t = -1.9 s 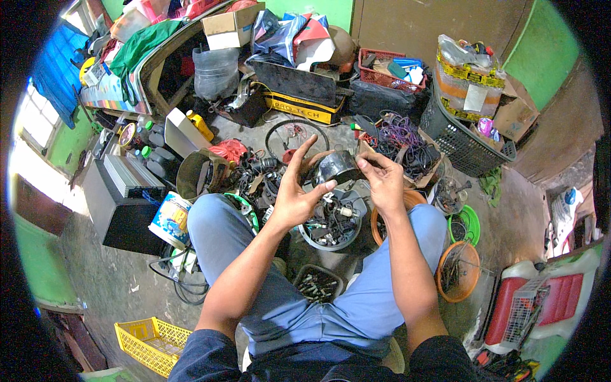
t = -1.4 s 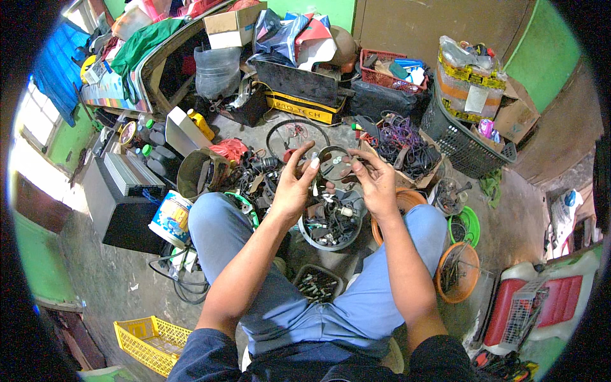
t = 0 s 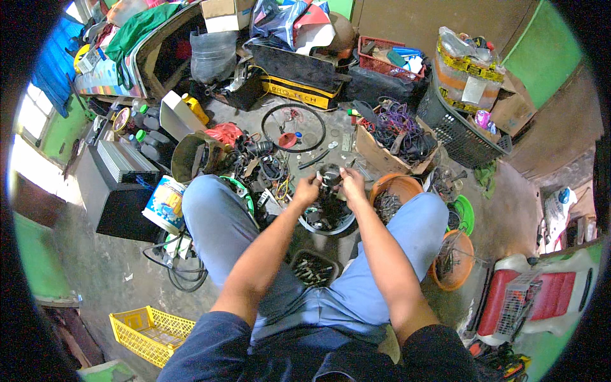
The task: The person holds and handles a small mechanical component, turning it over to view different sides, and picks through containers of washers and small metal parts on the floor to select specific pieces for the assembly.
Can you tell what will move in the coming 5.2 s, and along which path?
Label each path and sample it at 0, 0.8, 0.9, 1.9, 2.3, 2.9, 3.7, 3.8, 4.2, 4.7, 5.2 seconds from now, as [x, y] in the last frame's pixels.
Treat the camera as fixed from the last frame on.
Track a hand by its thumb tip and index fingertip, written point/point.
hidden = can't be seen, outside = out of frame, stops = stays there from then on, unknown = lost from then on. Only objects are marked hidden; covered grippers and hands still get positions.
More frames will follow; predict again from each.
grey-blue bucket of scrap parts: [327, 207] [334, 204] [329, 203] [340, 232] [335, 231] stops
grey metal strip: hidden hidden hidden hidden hidden hidden [363, 171] [363, 171] [363, 171] [339, 155] [357, 164]
left hand: [326, 177]/[324, 176] [308, 203]/[295, 197] [305, 209]/[297, 199] [310, 232]/[300, 232] [312, 238]/[301, 237] [312, 218]/[300, 214] [328, 193]/[321, 187] [330, 193]/[323, 186] [331, 192]/[323, 187] [314, 149]/[310, 150] [330, 162]/[329, 133]
right hand: [345, 170]/[345, 170] [341, 221]/[361, 216] [339, 224]/[347, 221] [357, 249]/[356, 242] [358, 246]/[358, 240] [360, 235]/[367, 233] [346, 192]/[354, 182] [346, 189]/[356, 178] [344, 192]/[355, 184] [351, 161]/[354, 161] [367, 164]/[367, 160]

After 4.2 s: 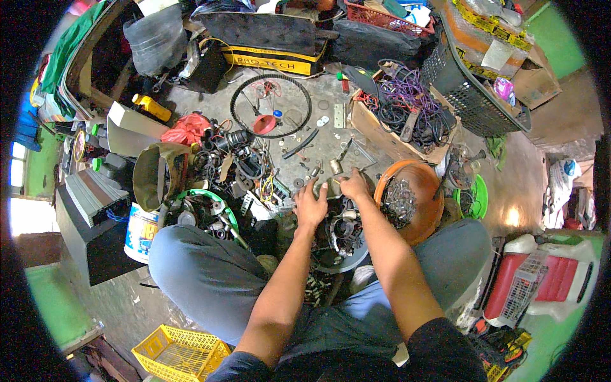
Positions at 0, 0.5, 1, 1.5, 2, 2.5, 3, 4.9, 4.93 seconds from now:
flat silver metal strip: hidden hidden [331, 189] [309, 143] [341, 167] [339, 173] [321, 175] [293, 125] [292, 125]
grey metal strip: [362, 153] [331, 144] [361, 188] [350, 146] [362, 164] [362, 156] [361, 167] [385, 115] [384, 115]
left hand: [325, 186]/[315, 179] [296, 148]/[291, 145] [320, 206]/[314, 154] [303, 160]/[309, 173] [334, 193]/[333, 198] [344, 182]/[331, 194] [324, 174]/[319, 201] [301, 159]/[289, 120] [300, 158]/[289, 120]
right hand: [341, 178]/[353, 165] [348, 154]/[351, 152] [379, 196]/[379, 190] [366, 152]/[361, 141] [365, 163]/[363, 146] [365, 161]/[363, 151] [375, 148]/[365, 153] [383, 162]/[386, 127] [383, 163]/[386, 128]

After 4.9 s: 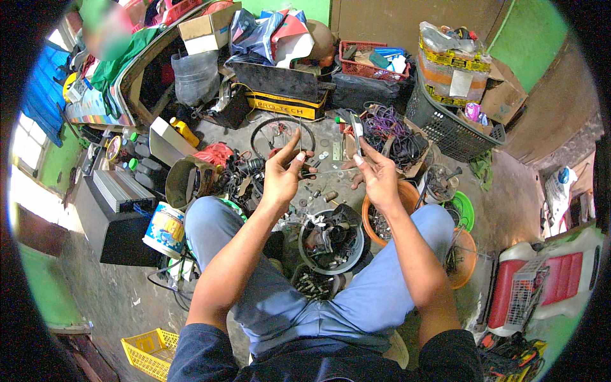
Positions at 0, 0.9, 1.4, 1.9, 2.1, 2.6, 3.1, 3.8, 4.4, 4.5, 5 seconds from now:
flat silver metal strip: [300, 136] [324, 224] [327, 233] [328, 228] [326, 225] [324, 220] stops
grey metal strip: [358, 132] [340, 212] [333, 225] [333, 222] [330, 221] hidden hidden hidden hidden hidden hidden
left hand: [304, 155]/[298, 133] [328, 228]/[311, 222] [329, 240]/[311, 236] [320, 231]/[308, 232] [314, 227]/[307, 232] [314, 223]/[307, 231] [312, 224]/[305, 228] [305, 224]/[302, 238] [309, 225]/[304, 240] [310, 224]/[306, 239] [310, 230]/[308, 238]
right hand: [356, 158]/[358, 138] [336, 216]/[343, 203] [335, 234]/[342, 221] [331, 225]/[344, 217] [328, 222]/[342, 216] [328, 215]/[343, 209] [330, 217]/[345, 214] [325, 215]/[342, 216] [323, 216]/[341, 216] [325, 216]/[341, 215] [329, 219]/[340, 216]

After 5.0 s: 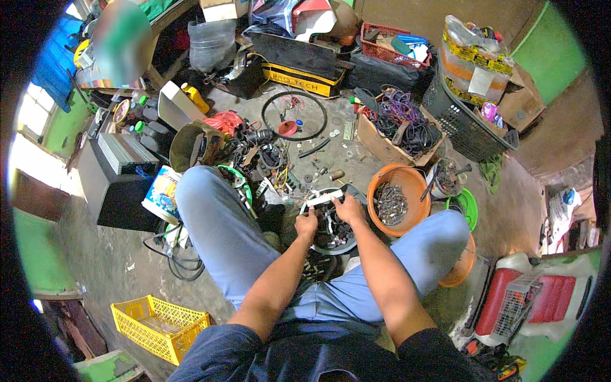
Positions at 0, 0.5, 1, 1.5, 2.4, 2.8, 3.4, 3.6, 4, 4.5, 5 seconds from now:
small metal cylinder: [337, 175] [337, 175] [337, 175] [337, 175] hidden hidden hidden hidden [339, 165] [329, 139] [329, 139]
left hand: [312, 206]/[309, 215] [292, 200]/[293, 206] [280, 204]/[285, 210] [287, 194]/[296, 206] [291, 177]/[299, 186] [290, 184]/[302, 189] [294, 185]/[305, 189] [293, 187]/[305, 189] [297, 187]/[307, 188] [295, 186]/[305, 189] [288, 184]/[295, 187]
right hand: [332, 197]/[344, 196] [347, 181]/[350, 183] [348, 167]/[349, 167] [335, 174]/[341, 168] [320, 167]/[325, 153] [313, 190]/[303, 162] [320, 186]/[310, 169] [326, 170]/[320, 150] [330, 175]/[331, 172] [324, 177]/[323, 156] [310, 192]/[299, 171]

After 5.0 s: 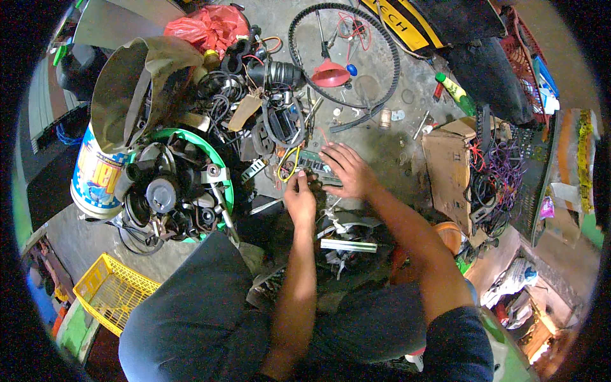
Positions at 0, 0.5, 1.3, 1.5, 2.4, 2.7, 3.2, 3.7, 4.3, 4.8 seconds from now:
handful of small metal parts: hidden hidden [337, 169] [335, 169] [399, 176] [444, 229] [548, 282] [539, 258] [532, 234] [494, 267]
short white wire: hidden hidden hidden hidden [381, 206] [410, 288] [494, 364] [508, 343] [462, 227] hidden
left hand: [299, 171]/[306, 172] [296, 171]/[305, 173] [297, 172]/[305, 174] [297, 172]/[305, 175] [340, 185]/[354, 185] [376, 224]/[400, 215] [480, 269]/[454, 244] [489, 327]/[463, 314] [352, 226]/[352, 179] [451, 255]/[468, 223]
right hand: [326, 190]/[322, 153] [327, 183]/[328, 160] [333, 172]/[338, 163] [331, 171]/[338, 165] [409, 155]/[398, 165] [477, 204]/[459, 215] [577, 271]/[565, 279] [571, 243]/[560, 252] [556, 226]/[550, 234] [550, 240]/[529, 255]

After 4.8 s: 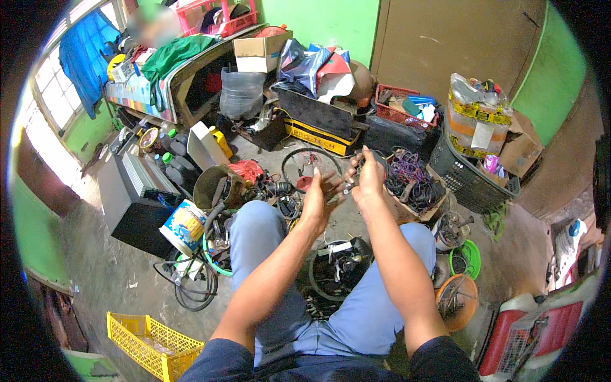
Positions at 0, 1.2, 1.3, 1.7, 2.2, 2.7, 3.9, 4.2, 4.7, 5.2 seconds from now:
handful of small metal parts: [354, 174] [328, 190] [327, 192] [325, 195] [321, 195] [322, 195] [319, 233] [330, 240] [335, 237] [338, 226]
large round metal washer: hidden hidden [337, 186] [342, 184] [358, 164] [376, 160] [356, 240] [355, 246] [356, 243] hidden
left hand: [316, 171]/[337, 173] [320, 173]/[339, 164] [320, 176]/[341, 166] [318, 176]/[340, 170] [318, 174]/[337, 168] [318, 174]/[338, 169] [317, 218]/[326, 220] [333, 228]/[341, 229] [335, 226]/[344, 225] [329, 212]/[345, 211]
right hand: [367, 147]/[360, 157] [344, 194]/[346, 184] [339, 195]/[342, 184] [349, 182]/[349, 178] [368, 162]/[360, 165] [364, 166]/[371, 148] [354, 246]/[355, 236] [352, 253]/[354, 247] [354, 249]/[354, 242] [363, 217]/[362, 211]

